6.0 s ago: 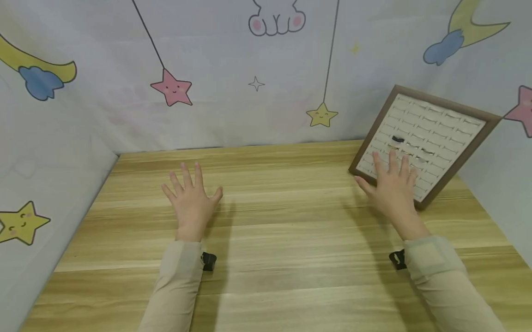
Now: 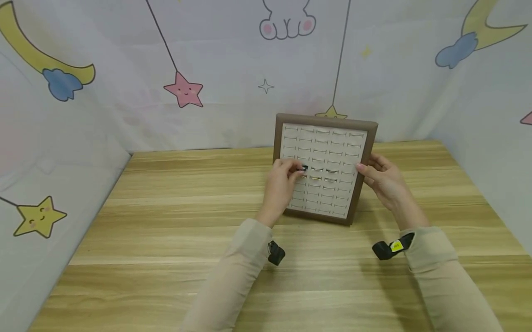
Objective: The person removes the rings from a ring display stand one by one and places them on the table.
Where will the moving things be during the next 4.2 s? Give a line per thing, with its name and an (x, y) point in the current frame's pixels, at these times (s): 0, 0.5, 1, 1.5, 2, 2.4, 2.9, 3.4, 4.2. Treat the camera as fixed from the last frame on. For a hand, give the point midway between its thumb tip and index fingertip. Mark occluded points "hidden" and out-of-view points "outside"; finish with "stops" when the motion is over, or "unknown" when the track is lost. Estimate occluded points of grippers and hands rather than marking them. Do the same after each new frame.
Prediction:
black ring: (303, 168) (303, 170) (287, 161) (240, 156) (198, 174) (183, 190) (181, 201) stops
left hand: (298, 171) (297, 174) (284, 165) (238, 155) (197, 173) (182, 188) (181, 200) (181, 201) (181, 194)

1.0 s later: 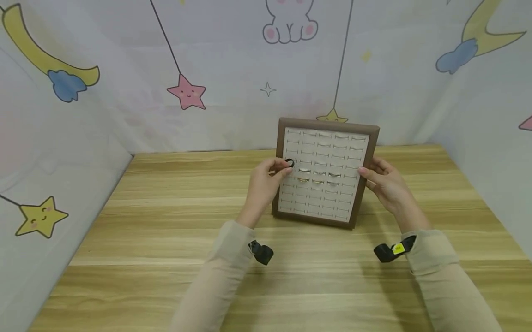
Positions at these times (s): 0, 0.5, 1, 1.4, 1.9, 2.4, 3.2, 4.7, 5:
black ring: (289, 163) (242, 158) (200, 176) (185, 192) (183, 202) stops
left hand: (286, 167) (240, 157) (199, 175) (184, 190) (182, 201) (182, 202) (183, 195) (292, 176) (300, 180)

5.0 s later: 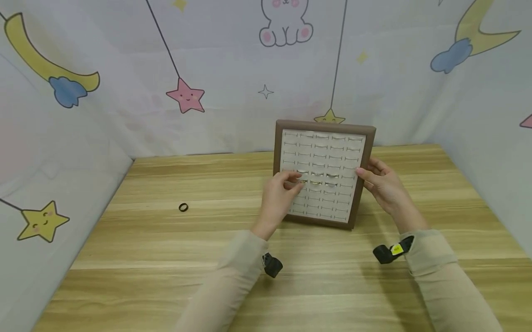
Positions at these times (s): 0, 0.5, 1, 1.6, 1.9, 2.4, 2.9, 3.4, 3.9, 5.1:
gold ring: (302, 182) (303, 182) (303, 182) (302, 182) (301, 184) (280, 175) (251, 174) (229, 186) (212, 194) (203, 204)
left hand: (298, 181) (299, 183) (299, 184) (297, 186) (297, 187) (277, 175) (249, 173) (227, 184) (210, 191) (201, 203)

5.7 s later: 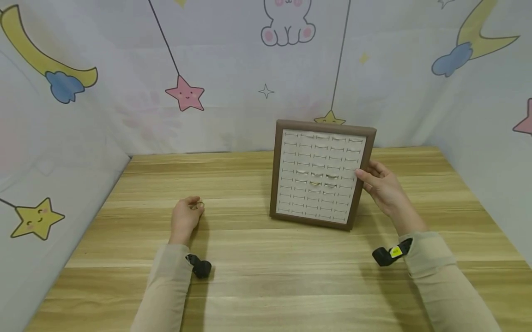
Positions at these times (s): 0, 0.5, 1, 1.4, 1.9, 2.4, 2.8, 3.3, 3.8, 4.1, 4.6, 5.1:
thin silver ring: (317, 174) (317, 174) (317, 174) (317, 174) (317, 174) (317, 174) (318, 175) (319, 176) (319, 177) (313, 172) (281, 167) (254, 169)
left hand: (198, 201) (215, 185) (251, 170) (278, 172) (301, 177) (310, 177) (314, 177) (313, 180) (316, 181) (308, 174) (277, 167) (251, 169)

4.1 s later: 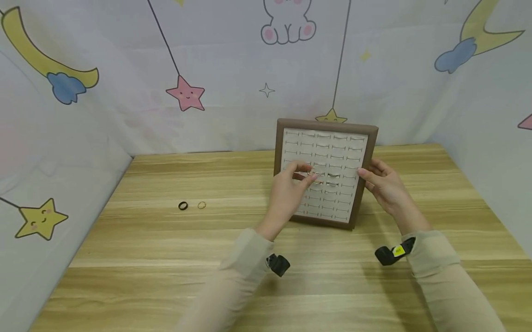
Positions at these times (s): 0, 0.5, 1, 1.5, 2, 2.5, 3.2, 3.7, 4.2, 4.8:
thin silver ring: (314, 172) (282, 167) (255, 169) (232, 179) (222, 190) (220, 198) (219, 204) (219, 204) hidden hidden
left hand: (309, 173) (279, 166) (253, 169) (230, 179) (220, 190) (218, 196) (216, 201) (217, 203) (218, 197) (246, 170)

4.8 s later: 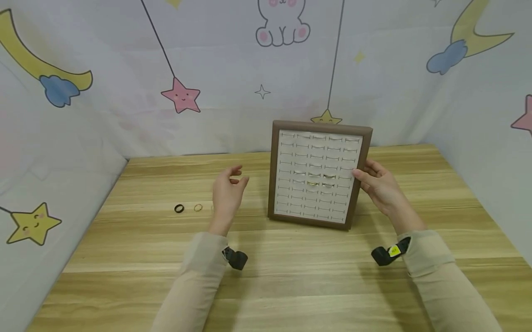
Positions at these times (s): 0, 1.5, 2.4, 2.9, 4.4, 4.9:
gold ring: (313, 184) (313, 185) (315, 185) (314, 187) (255, 173) (222, 181)
left hand: (242, 171) (307, 183) (310, 186) (309, 188) (252, 172) (220, 181)

